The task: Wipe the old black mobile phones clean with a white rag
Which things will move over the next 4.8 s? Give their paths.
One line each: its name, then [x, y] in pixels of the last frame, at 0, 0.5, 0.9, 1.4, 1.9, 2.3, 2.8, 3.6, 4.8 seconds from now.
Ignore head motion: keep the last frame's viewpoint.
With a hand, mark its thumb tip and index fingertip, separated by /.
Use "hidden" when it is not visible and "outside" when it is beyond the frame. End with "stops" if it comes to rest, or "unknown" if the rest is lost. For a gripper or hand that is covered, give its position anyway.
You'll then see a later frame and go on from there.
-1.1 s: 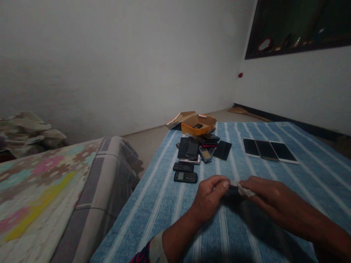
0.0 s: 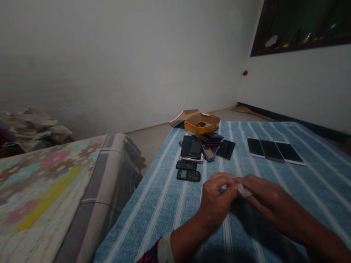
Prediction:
white rag: [243, 190] [251, 191] [245, 190] [250, 191] stops
black mobile phone: [225, 190] [226, 189] [225, 190] [227, 191] [234, 196] [234, 196] [234, 198] [234, 196] [234, 199]
black keypad phone with pale screen: [189, 175] [189, 175] [189, 175] [189, 175] [186, 175] [188, 178] [188, 188] [197, 185] [197, 185]
black keypad phone with dark screen: [186, 165] [186, 165] [186, 165] [186, 165] [186, 165] [186, 165] [186, 165] [187, 165] [184, 176]
left hand: [238, 186]/[240, 189] [239, 186]/[240, 191] [238, 185]/[240, 192] [241, 186]/[243, 192] [203, 183]/[207, 178] [198, 189]/[203, 188] [192, 202]/[192, 197] [180, 176]/[183, 164] [181, 185]/[178, 173]
right hand: [244, 192]/[233, 192] [256, 195]/[244, 196] [247, 193]/[238, 196] [252, 195]/[246, 200] [253, 193]/[243, 197] [254, 194]/[240, 196] [258, 194]/[242, 195] [258, 195]/[241, 193] [256, 198]/[239, 192]

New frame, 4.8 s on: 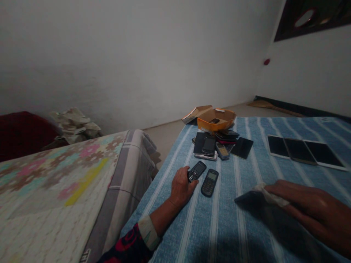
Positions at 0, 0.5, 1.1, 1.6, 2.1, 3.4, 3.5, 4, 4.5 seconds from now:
white rag: [273, 196] [273, 196] [269, 197] [266, 192] [272, 191] [267, 194] [263, 192] stops
black mobile phone: [251, 200] [251, 200] [255, 196] [259, 196] [260, 194] [241, 190] stops
left hand: [194, 180]/[190, 168] [195, 183]/[191, 169] [265, 207]/[264, 195] [255, 191]/[263, 193] [258, 192]/[263, 194] [256, 189]/[257, 185] [256, 190]/[255, 178] [259, 190]/[258, 188] [261, 192]/[257, 189]
right hand: [277, 202]/[257, 193] [279, 201]/[259, 194] [273, 201]/[259, 202] [266, 194]/[256, 199] [275, 197]/[259, 193] [271, 199]/[259, 200] [270, 198]/[253, 195] [263, 197]/[256, 197] [261, 198]/[255, 197]

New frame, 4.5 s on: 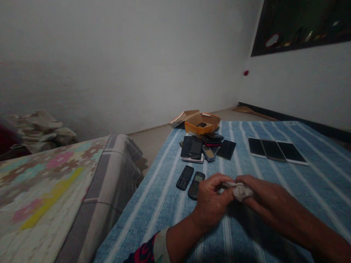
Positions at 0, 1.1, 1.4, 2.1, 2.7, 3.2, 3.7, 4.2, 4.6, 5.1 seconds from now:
white rag: [241, 191] [242, 195] [241, 195] [241, 194] [240, 195] [239, 193] [239, 191] [237, 190] [232, 183] [237, 182]
black mobile phone: [224, 189] [222, 190] [223, 192] hidden hidden hidden hidden hidden [230, 193] [234, 195]
left hand: [241, 191]/[238, 188] [242, 193]/[237, 194] [238, 192]/[238, 196] [236, 190]/[237, 196] [236, 188]/[235, 197] [236, 188]/[236, 199] [237, 188]/[238, 196] [234, 185]/[232, 191] [226, 180]/[230, 184] [233, 178]/[237, 184]
right hand: [242, 196]/[237, 196] [243, 194]/[238, 199] [242, 195]/[239, 199] [242, 194]/[237, 197] [241, 196]/[236, 199] [240, 193]/[239, 198] [239, 191]/[236, 195] [238, 190]/[237, 194] [237, 185]/[234, 187] [237, 182]/[231, 182]

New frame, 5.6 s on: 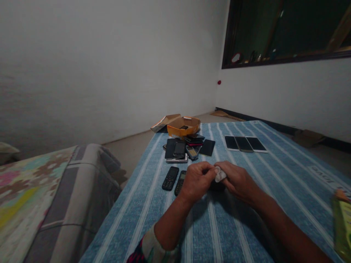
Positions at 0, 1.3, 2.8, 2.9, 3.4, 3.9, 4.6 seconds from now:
white rag: [219, 174] [224, 168] [219, 173] [220, 173] [219, 172] [215, 172] [219, 174]
right hand: [219, 174]/[214, 175] [220, 168]/[220, 172] [220, 171]/[213, 171] [220, 172]/[213, 172] [220, 173]/[212, 172] [219, 176]/[211, 175] [219, 174]/[224, 181]

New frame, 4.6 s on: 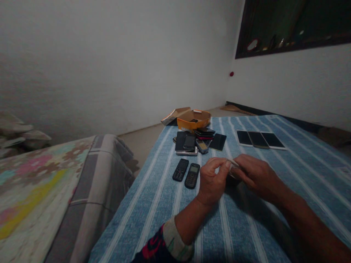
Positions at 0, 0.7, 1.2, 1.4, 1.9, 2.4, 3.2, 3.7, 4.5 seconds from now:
white rag: [232, 167] [233, 165] [239, 165] [238, 164] [231, 165] [230, 166] [235, 167] [232, 166] [235, 167]
left hand: [228, 163]/[233, 166] [224, 160]/[228, 163] [225, 160]/[228, 164] [224, 159]/[227, 163] [226, 162]/[229, 166] [228, 163]/[233, 162] [227, 162]/[233, 165] [226, 162]/[231, 157] [226, 161]/[233, 164]
right hand: [233, 167]/[237, 174] [234, 165]/[236, 171] [237, 163]/[238, 171] [238, 162]/[240, 170] [233, 167]/[229, 168] [231, 169]/[225, 169] [234, 166]/[241, 173] [233, 168]/[230, 169] [235, 168]/[238, 174]

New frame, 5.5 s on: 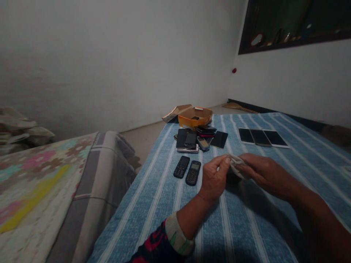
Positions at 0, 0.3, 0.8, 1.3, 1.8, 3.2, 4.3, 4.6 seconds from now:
left hand: [229, 159]/[234, 157] [229, 159]/[236, 158] [231, 160]/[239, 163] [231, 160]/[238, 158] [231, 160]/[238, 159] [232, 162]/[240, 160] [230, 160]/[237, 159] [232, 161]/[239, 167]
right hand: [237, 165]/[240, 173] [242, 165]/[247, 174] [235, 167]/[238, 173] [239, 167]/[240, 173] [239, 167]/[243, 175] [236, 168]/[234, 171] [243, 168]/[237, 170] [235, 168]/[233, 172]

